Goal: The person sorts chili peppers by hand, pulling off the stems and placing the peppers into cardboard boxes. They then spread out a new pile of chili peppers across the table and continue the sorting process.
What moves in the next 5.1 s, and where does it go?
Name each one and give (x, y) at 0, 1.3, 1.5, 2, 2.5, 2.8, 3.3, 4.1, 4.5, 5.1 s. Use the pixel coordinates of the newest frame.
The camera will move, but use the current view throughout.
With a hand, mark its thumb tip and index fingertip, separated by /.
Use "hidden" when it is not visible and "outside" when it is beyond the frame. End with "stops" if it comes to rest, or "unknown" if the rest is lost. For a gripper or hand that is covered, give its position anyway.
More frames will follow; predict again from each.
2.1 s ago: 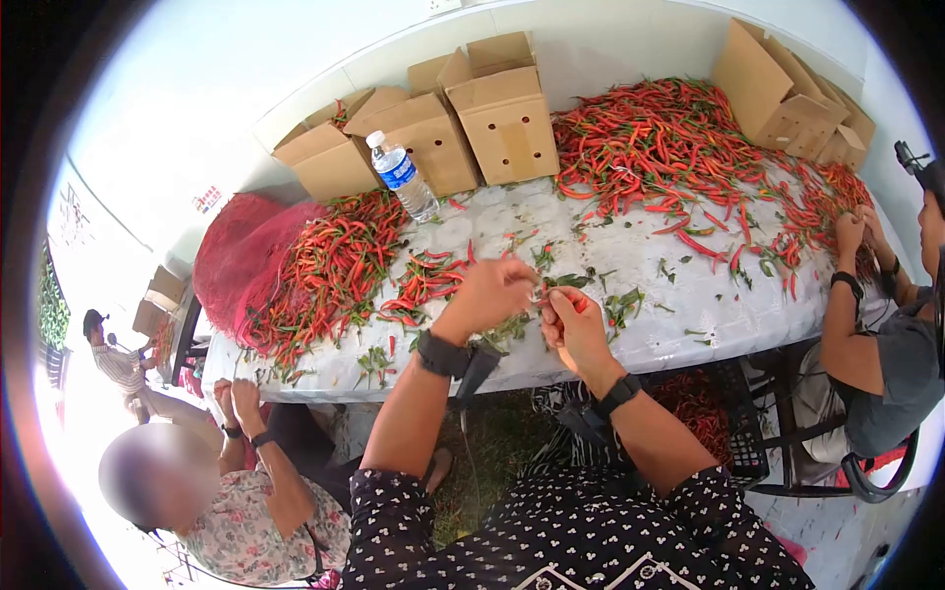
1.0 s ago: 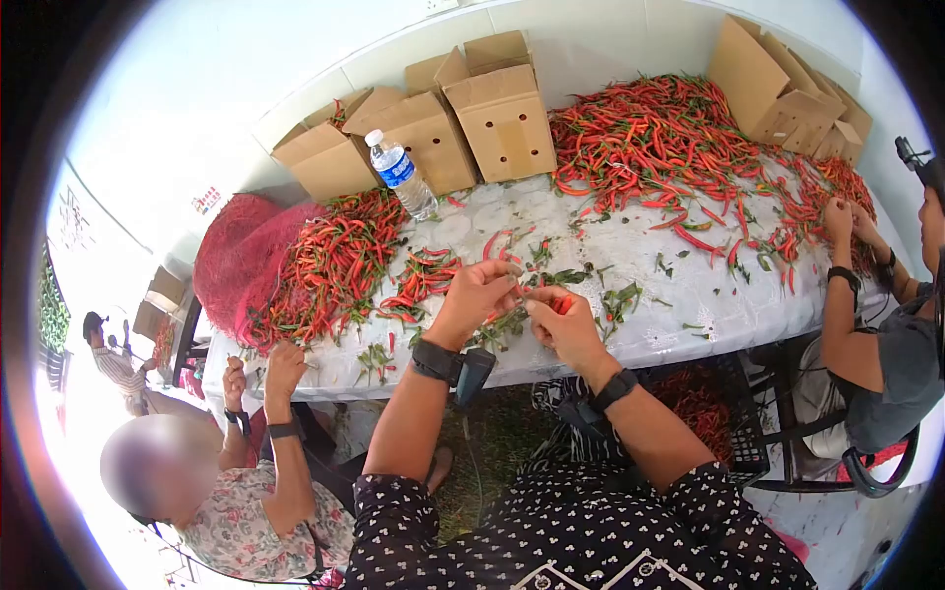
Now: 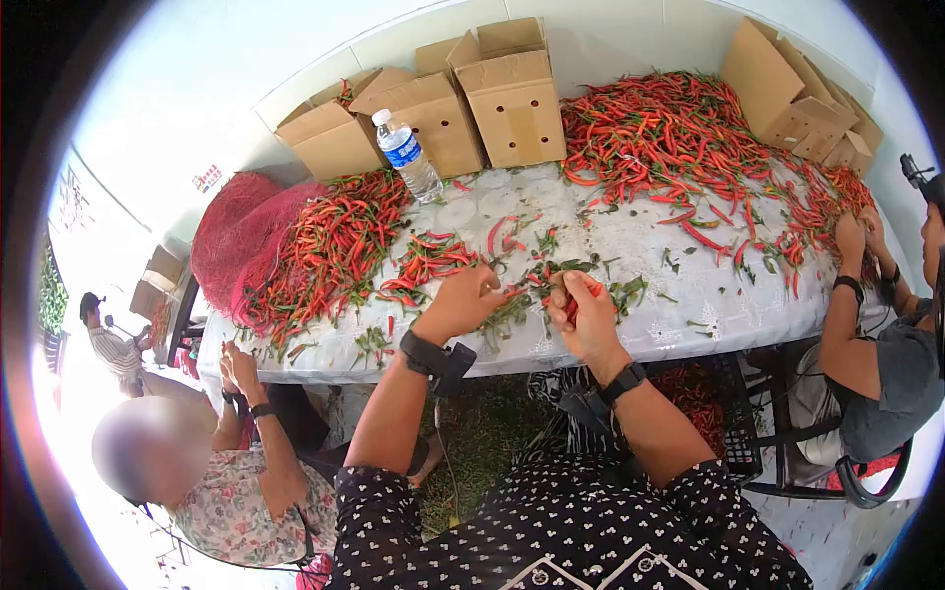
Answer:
handful of red chili peppers: (577, 299) (590, 306) (590, 306) (588, 303) (589, 304) (587, 302) (586, 306) (542, 299) (545, 297) (558, 285)
clump of green stems and leaves: (548, 276) (548, 276) (548, 276) (548, 276) (548, 276) (548, 276) (478, 342) hidden hidden hidden
left hand: (496, 292)/(492, 287) (504, 287)/(493, 287) (497, 275)/(494, 274) (501, 304)/(489, 309) (469, 87)/(465, 82) (533, 161)/(531, 145) (485, 374)/(491, 358) (507, 311)/(509, 313) (512, 320)/(508, 323) (482, 263)/(472, 261)
right hand: (569, 274)/(555, 282) (588, 274)/(578, 282) (588, 275)/(578, 282) (585, 277)/(574, 283) (581, 278)/(573, 287) (585, 275)/(575, 283) (582, 277)/(572, 285) (519, 303)/(514, 300) (520, 298)/(519, 301) (543, 286)/(538, 284)

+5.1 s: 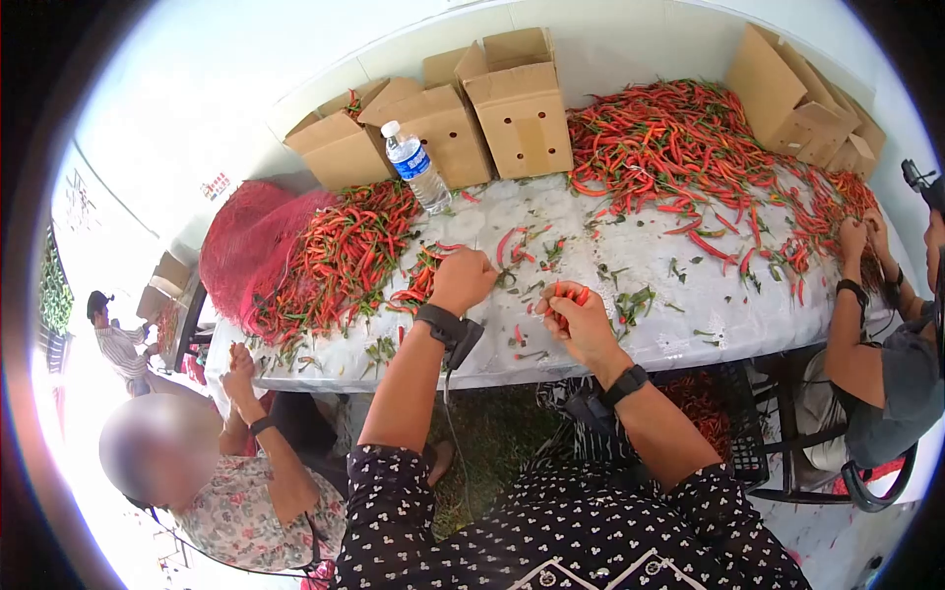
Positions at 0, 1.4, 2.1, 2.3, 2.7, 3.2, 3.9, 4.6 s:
long curved red chili pepper: (503, 242) (503, 242) (503, 242) (503, 242) (515, 236) (544, 307) hidden hidden
left hand: (492, 275)/(481, 272) (521, 309)/(520, 297) (517, 276)/(505, 301) (495, 260)/(478, 280) (512, 256)/(498, 255) (537, 320)/(530, 323) (511, 304)/(498, 307) (494, 295)/(491, 290)
right hand: (552, 297)/(548, 295) (560, 291)/(555, 293) (537, 317)/(535, 315) (549, 305)/(552, 308) (549, 292)/(554, 299) (553, 292)/(554, 293) (569, 281)/(565, 293) (562, 287)/(562, 296)

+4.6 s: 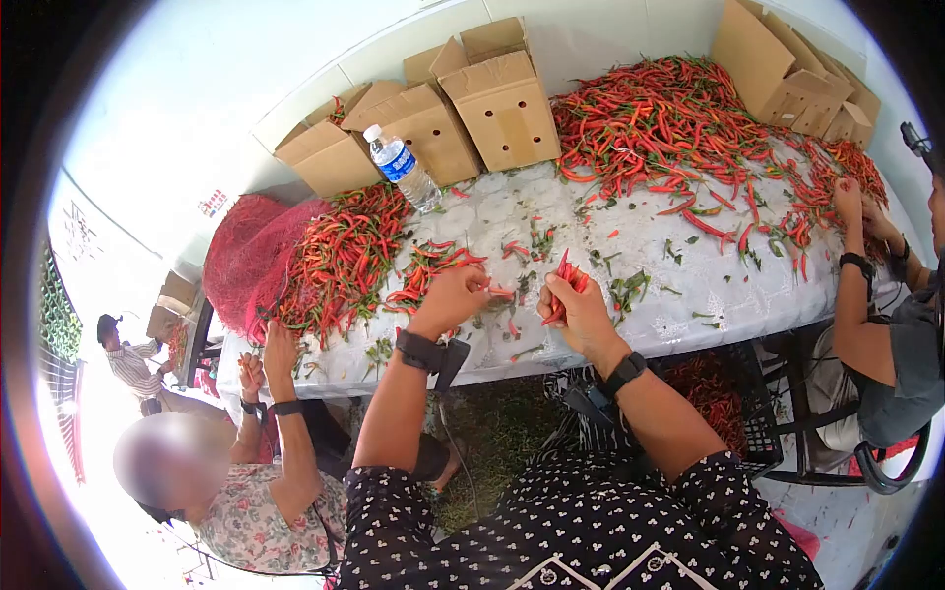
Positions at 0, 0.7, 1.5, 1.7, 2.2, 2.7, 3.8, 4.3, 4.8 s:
handful of red chili peppers: (565, 285) (563, 285) (565, 285) (564, 286) (563, 289) (559, 286) (561, 290) (549, 298) (555, 290)
small pile of red chili peppers: (428, 270) (428, 270) (428, 270) (428, 270) (428, 270) (444, 262) (409, 310) stops
red chili pepper pieces: (495, 292) (501, 294) (490, 282) (477, 270) (448, 42) hidden hidden hidden hidden
left hand: (484, 290)/(482, 285) (500, 289)/(498, 281) (495, 274)/(492, 275) (481, 267)/(476, 273) (410, 42)/(404, 40) (446, 254)/(449, 245) (517, 261)/(516, 273) (518, 269)/(511, 296) (527, 318)/(526, 317)
right hand: (550, 277)/(551, 286) (547, 276)/(551, 285) (547, 279)/(549, 286) (547, 280)/(549, 287) (548, 282)/(550, 289) (545, 279)/(547, 286) (543, 283)/(542, 286) (529, 302)/(529, 303) (536, 296)/(533, 291)

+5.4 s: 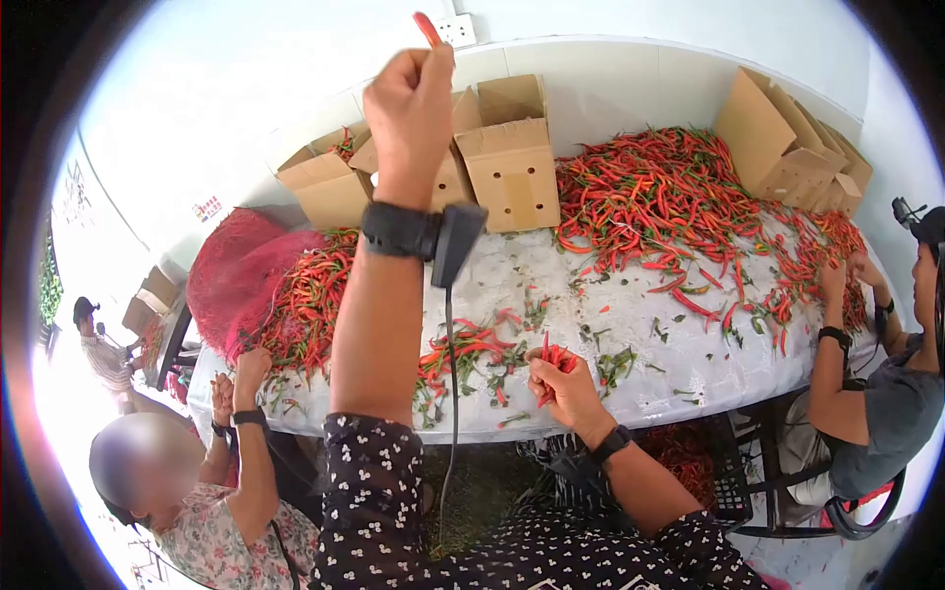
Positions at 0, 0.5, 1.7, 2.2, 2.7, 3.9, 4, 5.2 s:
handful of red chili peppers: (554, 363) hidden (556, 362) (554, 362) (550, 363) (390, 111) (375, 141) hidden
red chili pepper: (428, 29) (732, 368) hidden hidden hidden hidden hidden hidden
left hand: (449, 58)/(448, 80) (711, 375)/(696, 367) (493, 353)/(497, 346) (487, 326)/(486, 320) (518, 366)/(516, 363) (477, 389)/(472, 390) (477, 389)/(473, 390) (470, 402)/(464, 395)
right hand: (535, 362)/(531, 359) (576, 383)/(576, 360) (539, 356)/(540, 356) (534, 358)/(534, 356) (533, 358)/(535, 360) (403, 96)/(408, 102) (412, 130)/(416, 135) (484, 402)/(484, 401)

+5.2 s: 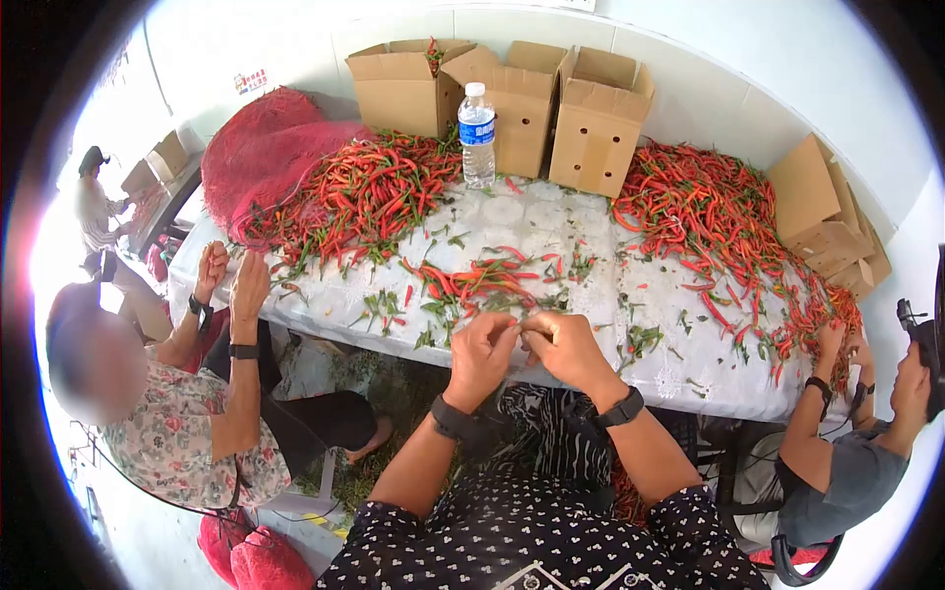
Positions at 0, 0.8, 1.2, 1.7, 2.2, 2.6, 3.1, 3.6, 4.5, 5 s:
red chili pepper: hidden hidden (536, 276) (565, 302) (655, 42) hidden hidden hidden hidden hidden
red chili pepper with green stem: hidden hidden hidden hidden hidden hidden (519, 274) (551, 283) (643, 66) hidden
left hand: (515, 330)/(510, 322) (525, 286)/(529, 274) (514, 281)/(507, 279) (551, 349)/(546, 343) (526, 324)/(522, 318) (526, 325)/(521, 320) (504, 261)/(502, 251) (550, 274)/(542, 280) (522, 305)/(509, 309) (522, 251)/(526, 245)
right hand: (529, 334)/(526, 333) (588, 286)/(571, 305) (562, 298)/(559, 292) (574, 289)/(569, 303) (646, 50)/(653, 68) (569, 261)/(560, 270) (557, 298)/(552, 299) (549, 301)/(548, 294) (626, 108)/(615, 127) (579, 283)/(570, 285)

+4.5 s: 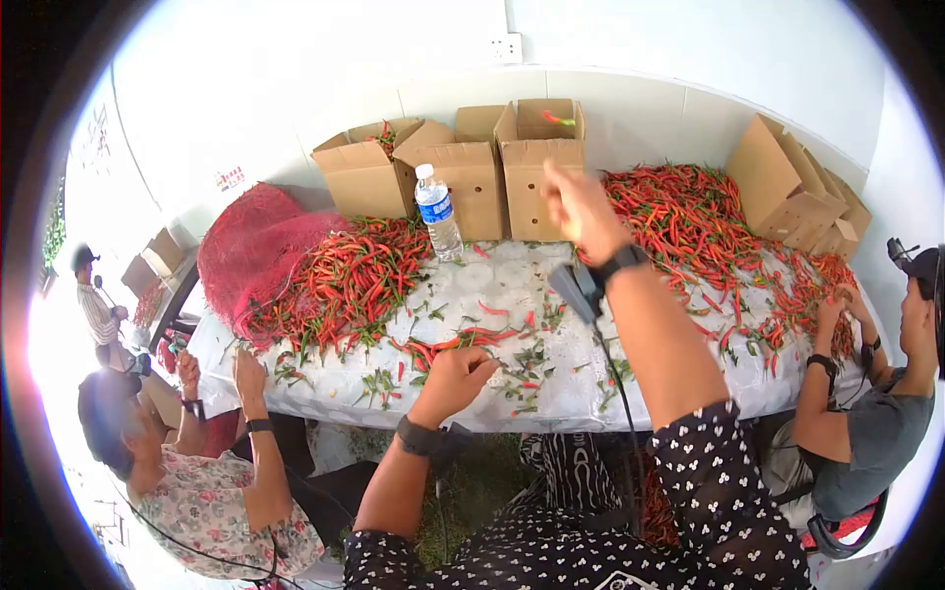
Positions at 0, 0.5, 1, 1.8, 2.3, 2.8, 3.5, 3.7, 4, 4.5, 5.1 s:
small handful of red chili peppers: hidden hidden (533, 332) (550, 365) (558, 353) (552, 342) (568, 341) (571, 356) (562, 359) (551, 360) (566, 367)
left hand: (494, 365)/(485, 370) (493, 314)/(496, 307) (527, 330)/(527, 336) (494, 343)/(492, 363) (493, 337)/(494, 330) (536, 352)/(535, 347) (541, 364)/(532, 368) (508, 338)/(499, 337) (496, 322)/(492, 319) (537, 347)/(536, 347) (477, 337)/(473, 334)
right hand: (548, 164)/(544, 184) (547, 333)/(540, 337) (541, 341)/(531, 331) (556, 347)/(550, 352) (555, 345)/(553, 340) (554, 344)/(554, 342) (568, 342)/(570, 343) (579, 338)/(572, 345) (561, 341)/(559, 348) (536, 358)/(533, 357) (562, 341)/(559, 349)

